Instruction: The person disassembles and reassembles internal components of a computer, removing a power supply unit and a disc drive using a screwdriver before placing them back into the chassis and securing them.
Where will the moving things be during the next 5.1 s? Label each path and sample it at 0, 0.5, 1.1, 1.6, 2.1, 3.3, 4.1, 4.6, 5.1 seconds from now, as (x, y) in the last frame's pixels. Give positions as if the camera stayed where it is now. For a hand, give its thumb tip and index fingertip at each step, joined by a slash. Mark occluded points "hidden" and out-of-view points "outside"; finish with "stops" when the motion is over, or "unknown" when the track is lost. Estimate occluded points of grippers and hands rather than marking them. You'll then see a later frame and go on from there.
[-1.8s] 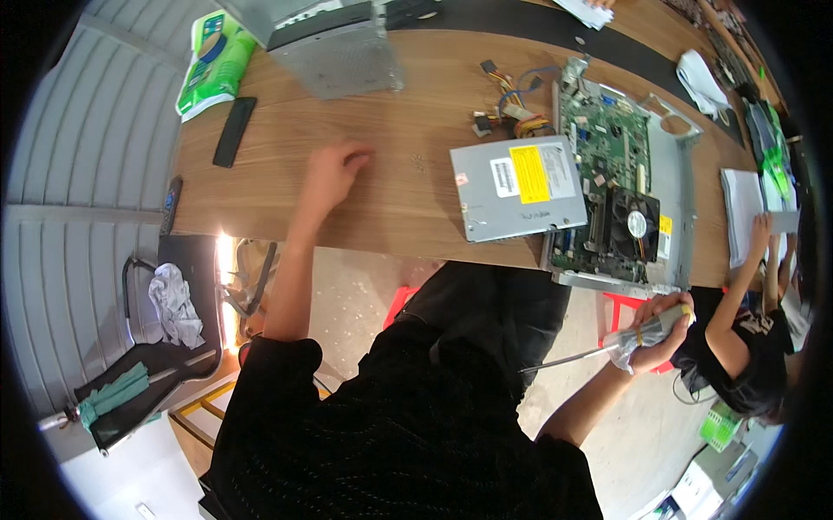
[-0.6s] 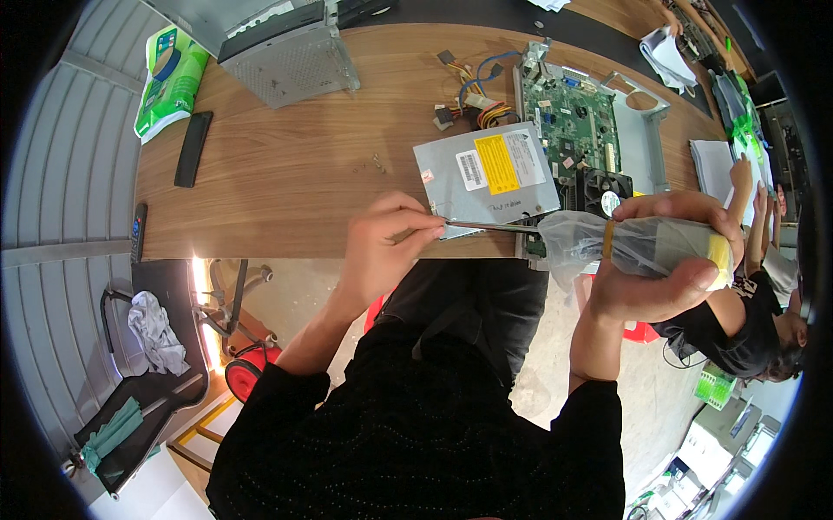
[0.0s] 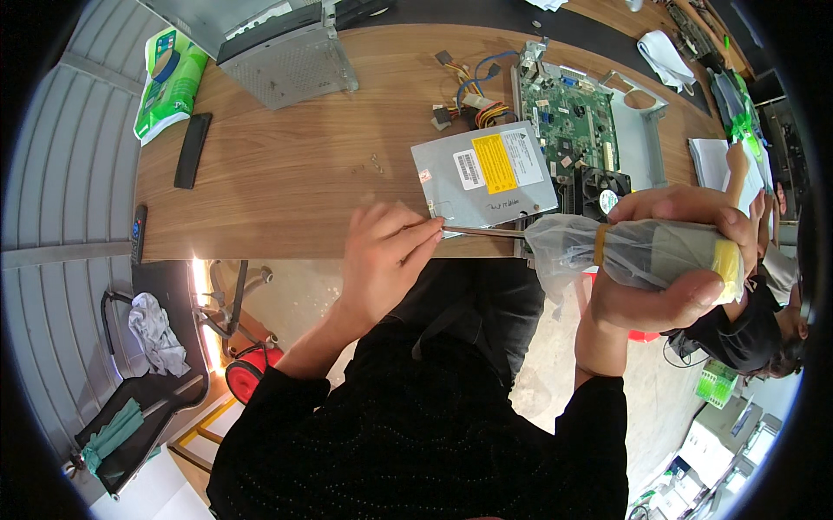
screwdriver with plastic-wrapped yellow and grey handle: (592, 246) (583, 236) (567, 233) (349, 108) (464, 61) (399, 178) (460, 103) (374, 241) (387, 223)
left hand: (436, 237)/(439, 224) (433, 238)/(436, 223) (438, 239)/(435, 222) (425, 231)/(426, 213) (441, 211)/(435, 196) (383, 232)/(393, 206) (379, 197)/(381, 172) (366, 190)/(363, 166) (368, 186)/(365, 166)
right hand: (717, 308)/(714, 203) (692, 282)/(715, 146) (652, 232)/(704, 124) (321, 183)/(318, 63) (347, 190)/outside (378, 240)/(355, 109) (402, 154)/(515, 26) (389, 310)/(401, 213) (376, 295)/(415, 185)

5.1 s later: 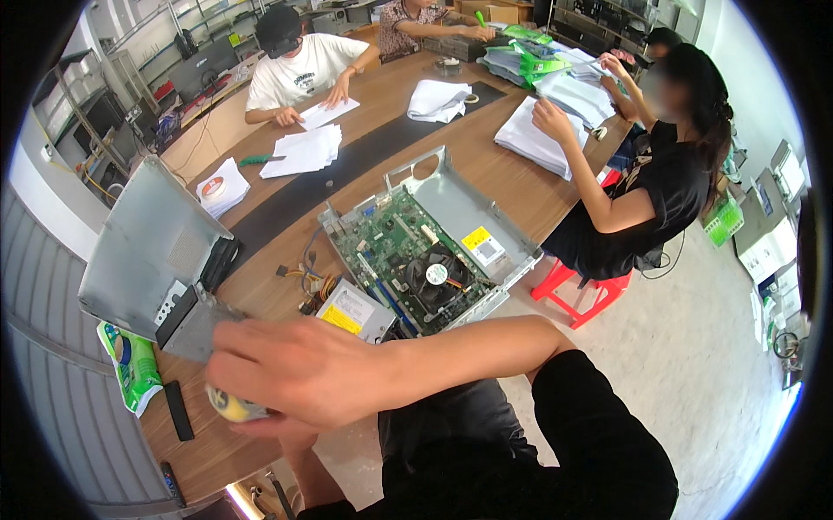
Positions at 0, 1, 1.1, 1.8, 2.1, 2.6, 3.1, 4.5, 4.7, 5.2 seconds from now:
screwdriver with plastic-wrapped yellow and grey handle: (237, 404) (218, 407) (217, 409) (222, 391) (224, 384) (226, 401) (226, 365) (416, 357) (435, 349) (429, 358)
left hand: (288, 385)/(278, 374) (303, 399)/(295, 383) (302, 399)/(292, 382) (326, 390)/(316, 376) (315, 395)/(314, 384) (320, 402)/(308, 382) (318, 391)/(317, 376) (359, 379)/(346, 371) (359, 381)/(344, 372) (307, 392)/(319, 377)
right hand: (260, 432)/(228, 390) (232, 409)/(212, 369) (231, 415)/(213, 373) (244, 378)/(213, 356) (258, 405)/(216, 374) (252, 423)/(221, 376) (241, 386)/(206, 340) (450, 366)/(455, 307) (475, 350)/(480, 301) (481, 351)/(478, 331)

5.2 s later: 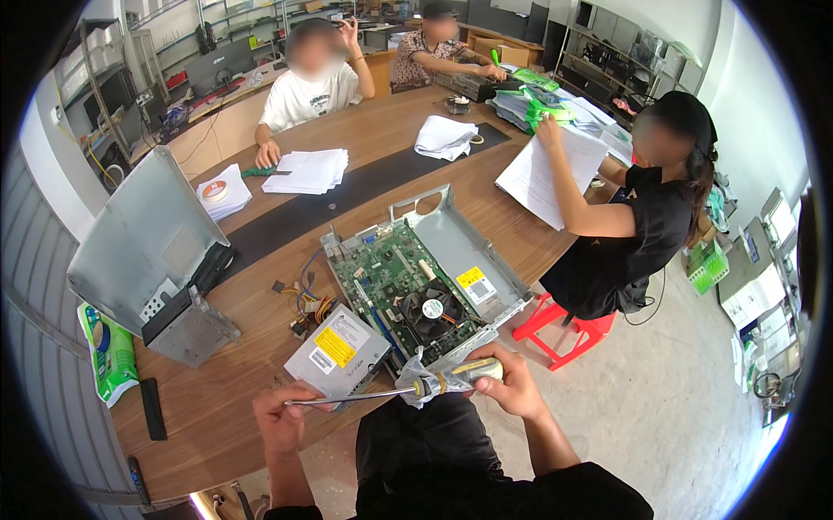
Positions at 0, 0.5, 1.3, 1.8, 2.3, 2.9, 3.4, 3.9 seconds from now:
screwdriver with plastic-wrapped yellow and grey handle: (419, 387) (387, 391) (481, 365) (518, 382) (517, 382) (517, 375) (512, 380) (502, 377)
grey power supply unit with yellow label and cables: (337, 355) (337, 355) (349, 347) (345, 342) (321, 347) (317, 332) stops
left hand: (299, 411)/(311, 397) (256, 377)/(280, 373) (360, 393)/(340, 346) (367, 377)/(338, 319) (345, 380)/(282, 337) (346, 370)/(276, 332) (281, 403)/(259, 378) (293, 394)/(288, 388)
right hand: (471, 384)/(468, 365) (431, 410)/(432, 377) (527, 348)/(503, 346) (565, 338)/(539, 347) (561, 334)/(538, 347) (558, 323)/(535, 337) (551, 329)/(528, 343) (540, 329)/(515, 344)

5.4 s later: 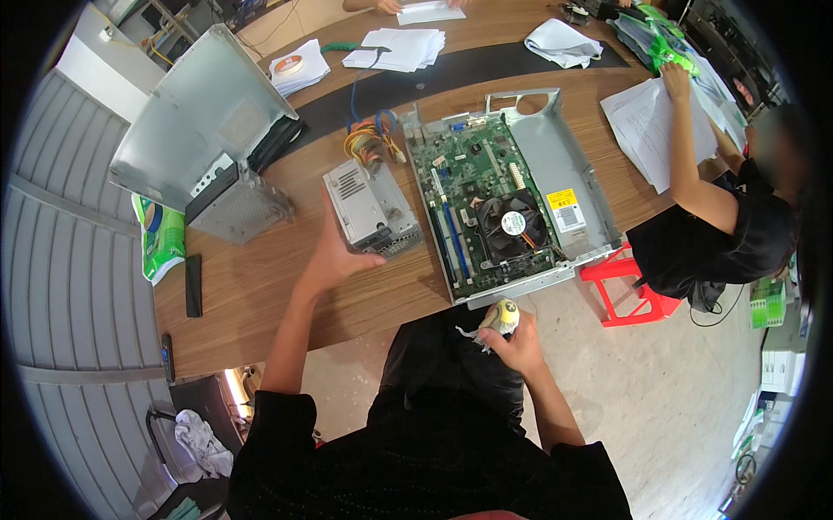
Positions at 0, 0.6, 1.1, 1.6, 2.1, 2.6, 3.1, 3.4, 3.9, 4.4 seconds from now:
screwdriver with plastic-wrapped yellow and grey handle: (497, 322) (469, 320) (474, 312) (468, 316) (462, 313) (462, 313) (468, 314) (474, 319) (443, 330) (398, 314)
grey power supply unit with yellow label and cables: (371, 208) (374, 206) (350, 201) (356, 192) (367, 206) (361, 211) (358, 223) (360, 218) (304, 220) (314, 227)
left hand: (383, 261)/(326, 184) (387, 243)/(336, 184) (340, 213)/(319, 164) (365, 219)/(298, 142) (373, 232)/(305, 148) (363, 238)/(298, 153) (365, 252)/(301, 174) (366, 244)/(305, 175) (269, 248)/(282, 214) (257, 248)/(283, 211)
right hand: (478, 334)/(488, 323) (450, 337)/(459, 328) (451, 331)/(460, 322) (449, 335)/(456, 319) (447, 336)/(453, 316) (447, 335)/(455, 315) (448, 337)/(455, 321) (453, 338)/(459, 327) (436, 349)/(449, 310) (375, 253)/(389, 210)

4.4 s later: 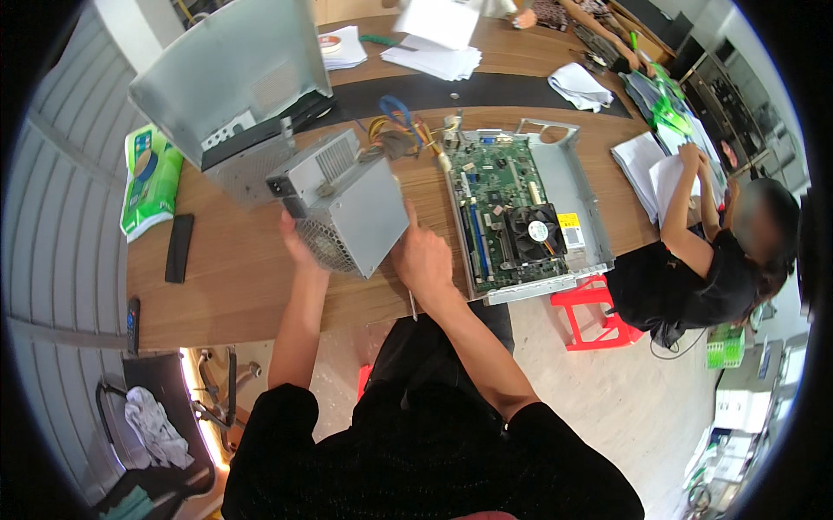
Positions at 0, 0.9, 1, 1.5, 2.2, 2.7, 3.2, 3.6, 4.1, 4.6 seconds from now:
screwdriver with plastic-wrapped yellow and grey handle: (413, 304) (393, 223) stops
grey power supply unit with yellow label and cables: (341, 204) (540, 268) (561, 271) (649, 255) (605, 103) (560, 150) (558, 153) (553, 151) (544, 145) (554, 148)
left hand: (276, 213)/(308, 182) (503, 204)/(544, 228) (526, 209)/(565, 241) (545, 367)/(584, 318) (520, 282)/(539, 246) (499, 288)/(516, 239) (490, 296)/(519, 249) (486, 300)/(514, 257) (487, 295)/(512, 253) (491, 279)/(516, 236)
right hand: (395, 242)/(416, 203) (547, 309)/(578, 301) (564, 312)/(594, 289) (679, 289)/(661, 248) (640, 141)/(607, 117) (605, 155)/(575, 148) (593, 156)/(562, 157) (590, 151)/(561, 153) (584, 148)/(559, 153) (576, 172)/(584, 175)

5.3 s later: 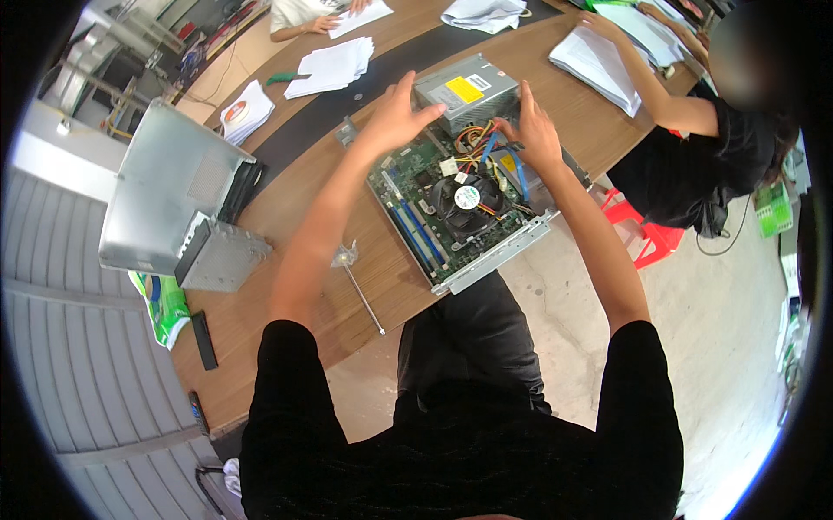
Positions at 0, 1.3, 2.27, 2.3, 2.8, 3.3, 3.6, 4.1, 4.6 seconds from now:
metal drive cage with disc drive: (223, 253) (223, 253) (223, 253) (223, 253) (223, 253) (226, 258) (229, 258) (246, 250) (457, 350)
left hand: (443, 112)/(414, 75) (457, 125)/(435, 78) (346, 305)/(337, 285) (338, 310)/(329, 292) (194, 283)/(177, 287) (220, 274)/(209, 264) (221, 272)/(212, 261) (230, 284)/(199, 261) (433, 364)/(440, 371)
right hand: (495, 120)/(525, 81) (508, 113)/(524, 106) (522, 116)/(528, 101) (526, 116)/(531, 100) (531, 114)/(531, 97) (627, 185)/(624, 171) (580, 263)/(575, 254) (573, 251)/(566, 242) (493, 402)/(498, 410)

